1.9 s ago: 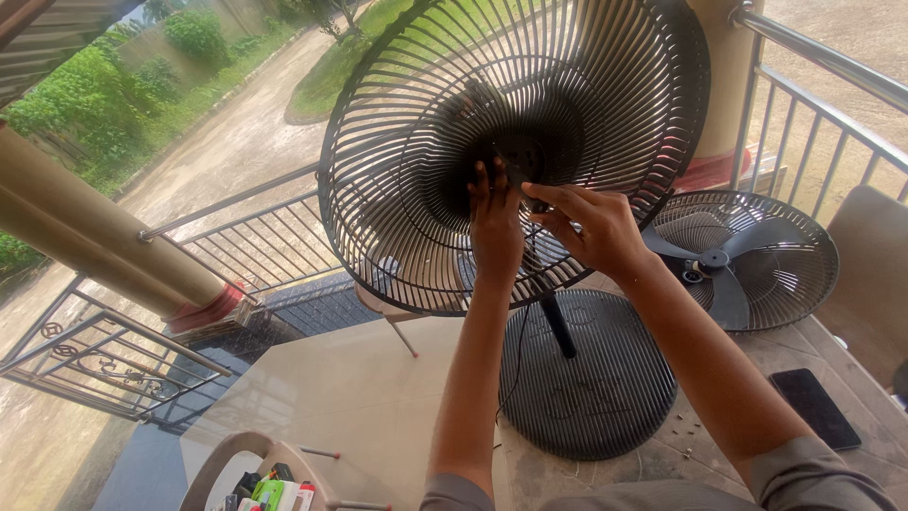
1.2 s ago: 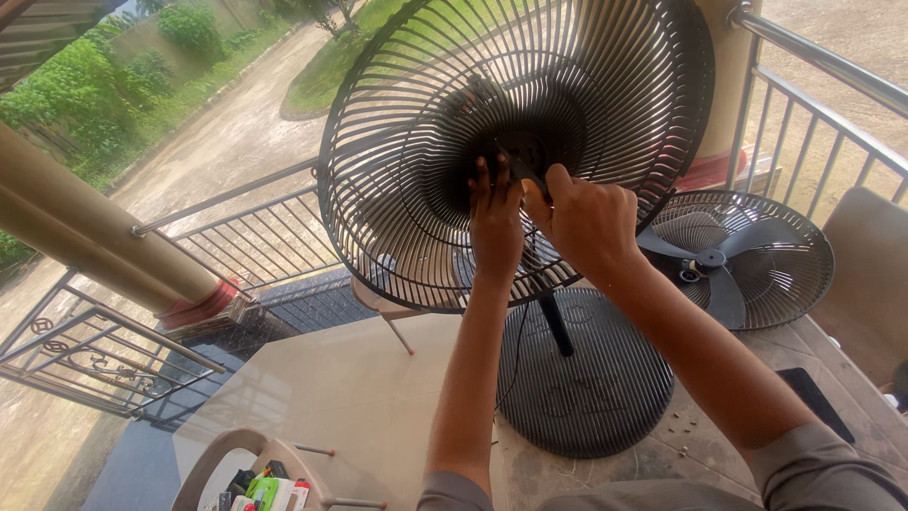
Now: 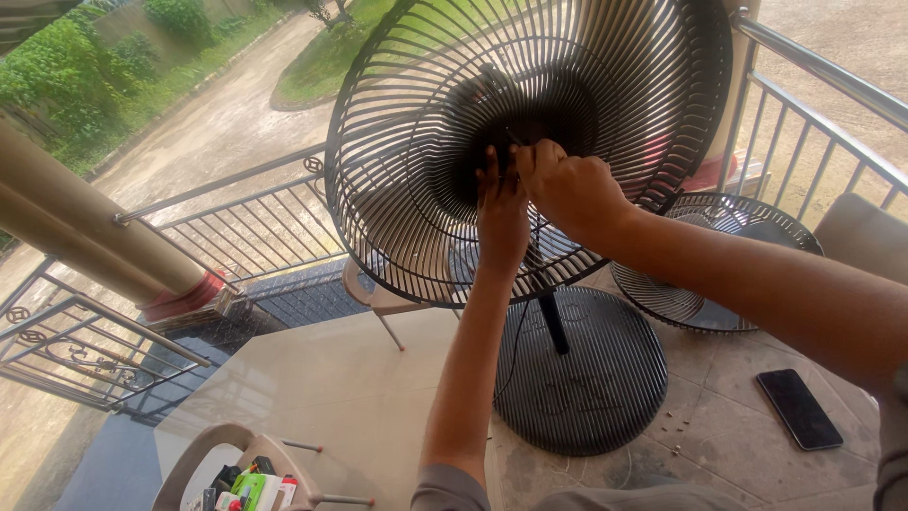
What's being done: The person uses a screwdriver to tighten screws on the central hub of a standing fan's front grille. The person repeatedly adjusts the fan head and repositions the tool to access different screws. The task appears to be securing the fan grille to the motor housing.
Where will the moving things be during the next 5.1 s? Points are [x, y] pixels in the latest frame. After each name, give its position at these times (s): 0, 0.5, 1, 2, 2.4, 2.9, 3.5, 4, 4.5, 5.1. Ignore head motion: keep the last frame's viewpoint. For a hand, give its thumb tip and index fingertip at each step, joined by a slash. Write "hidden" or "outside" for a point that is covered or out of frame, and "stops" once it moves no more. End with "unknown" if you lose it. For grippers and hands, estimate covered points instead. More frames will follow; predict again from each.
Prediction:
black-handled screwdriver: [516, 142] [511, 143] [520, 136] [522, 147] [523, 151] [515, 155] [510, 158] [510, 152] [510, 146] [631, 330]
left hand: [522, 185]/[528, 157] [527, 185]/[519, 155] [533, 182]/[532, 173] [524, 181]/[537, 161] [529, 189]/[529, 184] [528, 199]/[517, 178] [545, 192]/[529, 160] [539, 195]/[522, 163] [522, 194]/[528, 173] [523, 194]/[531, 184]
right hand: [541, 169]/[546, 153] [531, 166]/[539, 141] [550, 155]/[562, 148] [542, 168]/[555, 159] [533, 153]/[538, 181] [545, 173]/[555, 169] [538, 197]/[525, 153] [516, 196]/[521, 144] [521, 145]/[527, 164] [639, 309]/[612, 314]

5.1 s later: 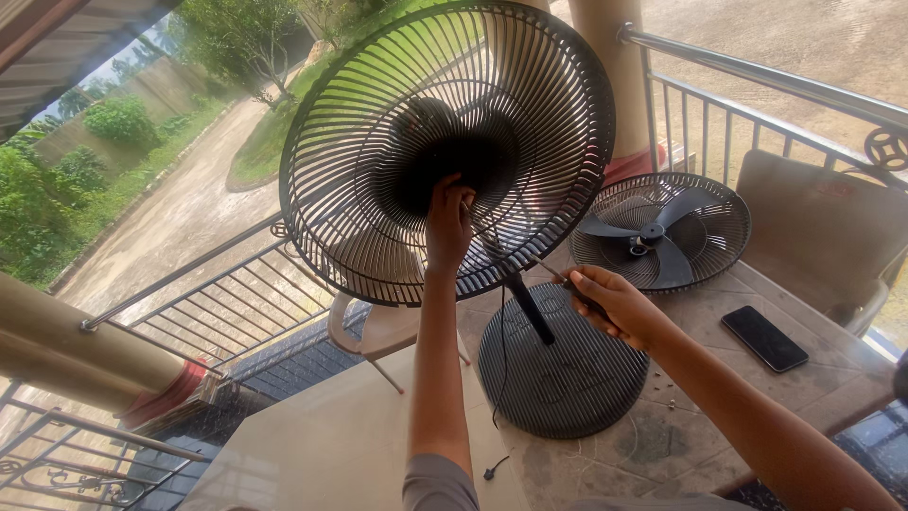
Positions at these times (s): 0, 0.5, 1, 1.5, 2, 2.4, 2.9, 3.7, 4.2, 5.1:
black-handled screwdriver: [579, 292] [715, 403] [751, 449] [736, 463] [709, 465] [651, 356] [614, 341] [651, 340] [583, 314] [565, 328]
left hand: [463, 200]/[467, 190] [478, 363]/[458, 352] outside outside [455, 464]/[466, 474] [490, 389]/[476, 376] [497, 292]/[476, 275] [486, 259]/[465, 244] [554, 304]/[551, 298] [527, 326]/[530, 328]
right hand: [580, 272]/[561, 283] [722, 388]/[694, 397] [751, 432]/[726, 445] [741, 447]/[714, 454] [705, 477]/[703, 466] [643, 364]/[647, 358] [621, 344]/[614, 338] [633, 340]/[637, 335] [555, 324]/[559, 310] [534, 332]/[537, 322]

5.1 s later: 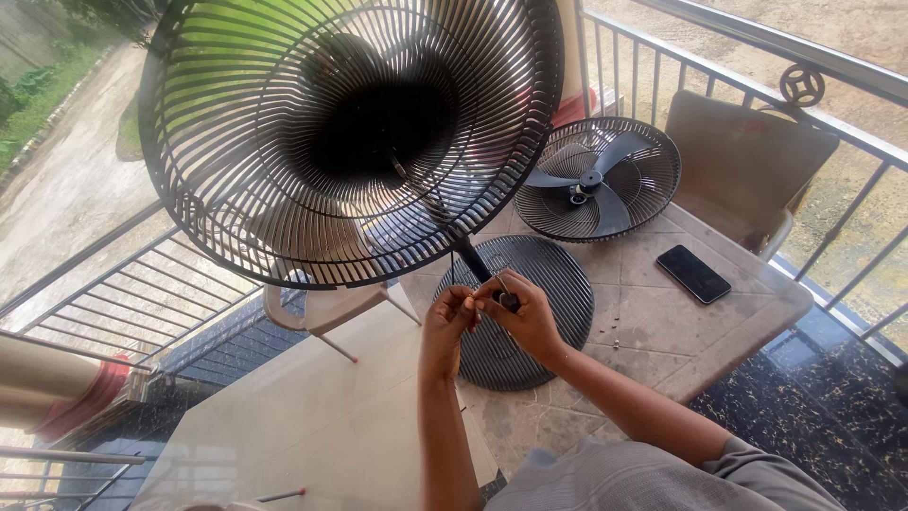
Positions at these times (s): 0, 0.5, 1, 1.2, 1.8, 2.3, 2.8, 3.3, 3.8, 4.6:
black-handled screwdriver: [506, 295] [503, 297] [566, 201] [575, 167] [560, 155] hidden hidden hidden hidden hidden
large black rear fan grille: [357, 122] [357, 122] [357, 122] [405, 120] [408, 127] [400, 127] [393, 123] [400, 121] stops
small metal screw: [474, 308] [448, 271] [448, 276] [445, 300] [430, 291] hidden hidden hidden hidden hidden
left hand: [471, 297]/[474, 299] [439, 270]/[439, 267] [437, 272]/[439, 273] [435, 299]/[436, 297] [421, 293]/[421, 290] [359, 303]/[361, 306] [363, 287]/[363, 291] [369, 288]/[369, 292] [372, 287]/[371, 290] [360, 281]/[359, 286]
right hand: [477, 303]/[479, 293] [501, 307]/[488, 282] [541, 209]/[549, 192] [546, 173]/[561, 154] [545, 154]/[550, 158] [538, 160]/[543, 166] [538, 160]/[542, 162] [539, 157]/[541, 159] [540, 157]/[543, 157] [535, 168]/[539, 168]

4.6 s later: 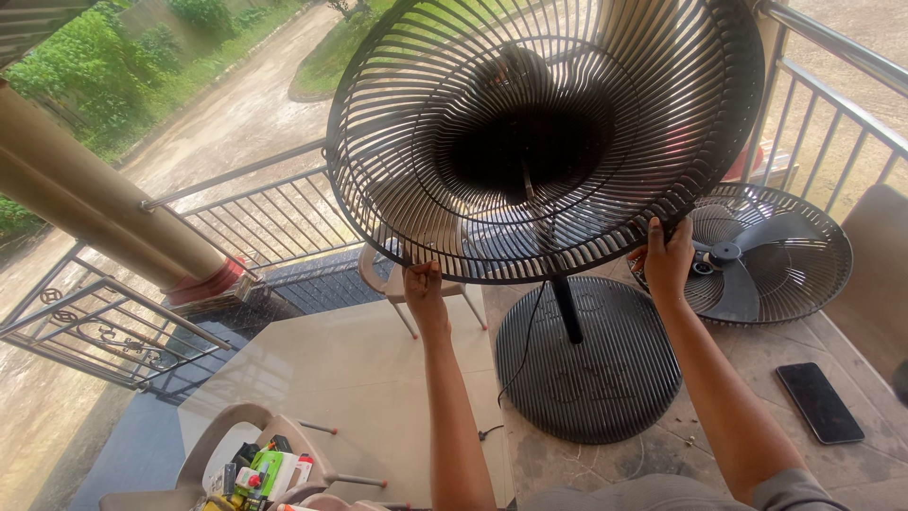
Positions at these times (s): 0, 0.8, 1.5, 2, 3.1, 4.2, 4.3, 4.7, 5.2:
black-handled screwdriver: hidden [676, 271] [719, 213] [750, 167] [740, 192] [580, 300] stops
small metal screw: hidden hidden [554, 235] [562, 237] [556, 233] [548, 273] [547, 272] [546, 277] [551, 269]
left hand: [435, 265]/[432, 269] [429, 265]/[425, 265] [566, 230]/[556, 235] [574, 232]/[565, 237] [567, 233]/[558, 235] [542, 271]/[537, 254] [538, 269]/[532, 253] [541, 272]/[536, 254] [545, 264]/[548, 256]
right hand: [655, 218]/[659, 220] [677, 269]/[682, 236] [697, 197]/[728, 177] [716, 159]/[736, 149] [712, 176]/[728, 169] [578, 311]/[574, 292] [578, 312]/[574, 293] [578, 315]/[574, 295] [578, 304]/[565, 293]

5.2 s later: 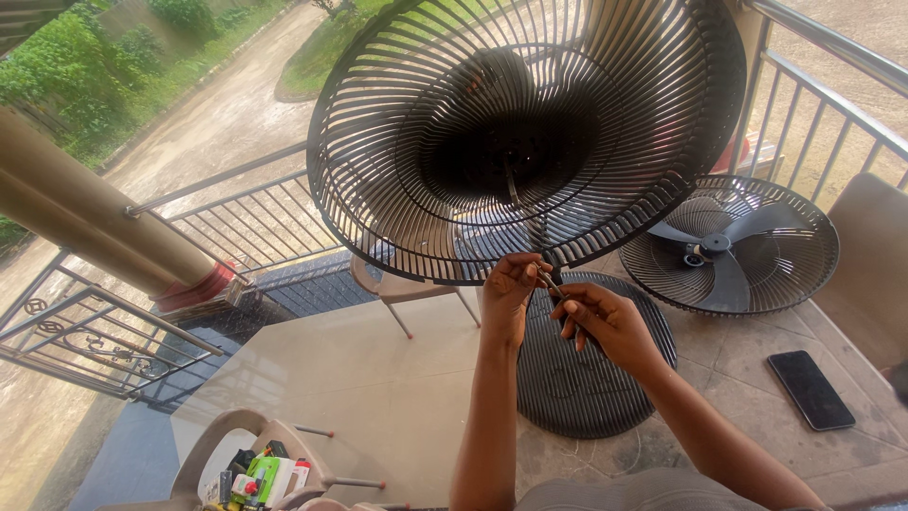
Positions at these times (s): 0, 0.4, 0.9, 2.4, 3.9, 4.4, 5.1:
black-handled screwdriver: [565, 299] [561, 298] [573, 259] [564, 179] [561, 202] [570, 187] [569, 192]
small metal screw: [541, 270] [535, 262] [558, 207] [544, 146] stops
left hand: [535, 265]/[537, 258] [526, 258]/[536, 259] [550, 206]/[561, 208] [537, 154]/[551, 155] [543, 165]/[554, 159] [555, 170]/[562, 163] [551, 177]/[564, 168]
right hand: [569, 304]/[556, 293] [560, 294]/[556, 274] [567, 249]/[569, 226] [557, 178]/[566, 174] [561, 243]/[578, 207] [583, 220]/[586, 235] [576, 232]/[601, 226]

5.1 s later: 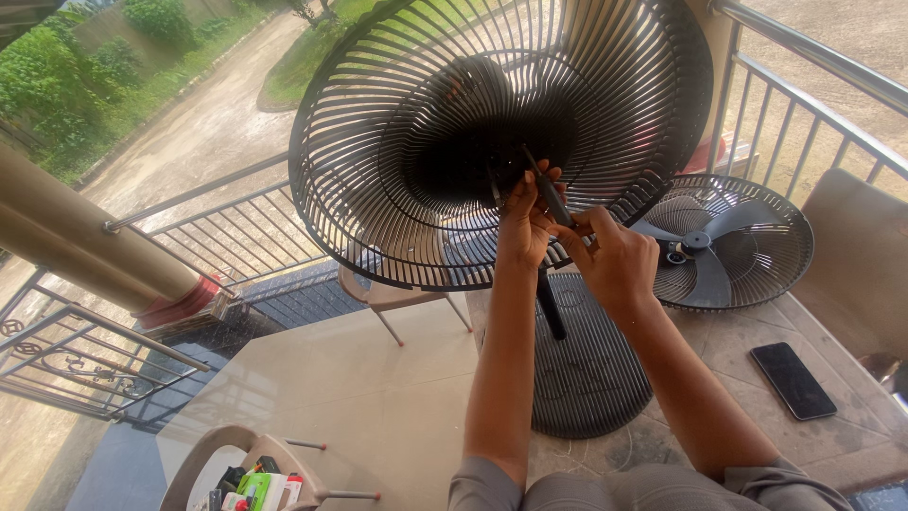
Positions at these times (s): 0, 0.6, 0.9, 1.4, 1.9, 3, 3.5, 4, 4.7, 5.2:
black-handled screwdriver: [549, 193] [553, 200] [551, 197] [552, 195] [555, 198] [553, 200] [549, 190] [540, 199] [536, 200] [533, 204]
left hand: [531, 179]/[543, 169] [538, 185]/[548, 179] [533, 190]/[549, 179] [541, 196]/[558, 180] [544, 194]/[558, 184] [540, 195]/[557, 194] [541, 199]/[559, 185] [528, 211]/[546, 200] [533, 220]/[541, 203] [515, 216]/[534, 210]
right hand: [556, 233]/[581, 226] [558, 242]/[579, 210] [559, 236]/[581, 221] [567, 225]/[581, 247] [570, 238]/[588, 215] [551, 240]/[583, 212] [547, 230]/[580, 221] [539, 235]/[559, 225] [541, 237]/[560, 237] [546, 245]/[563, 232]

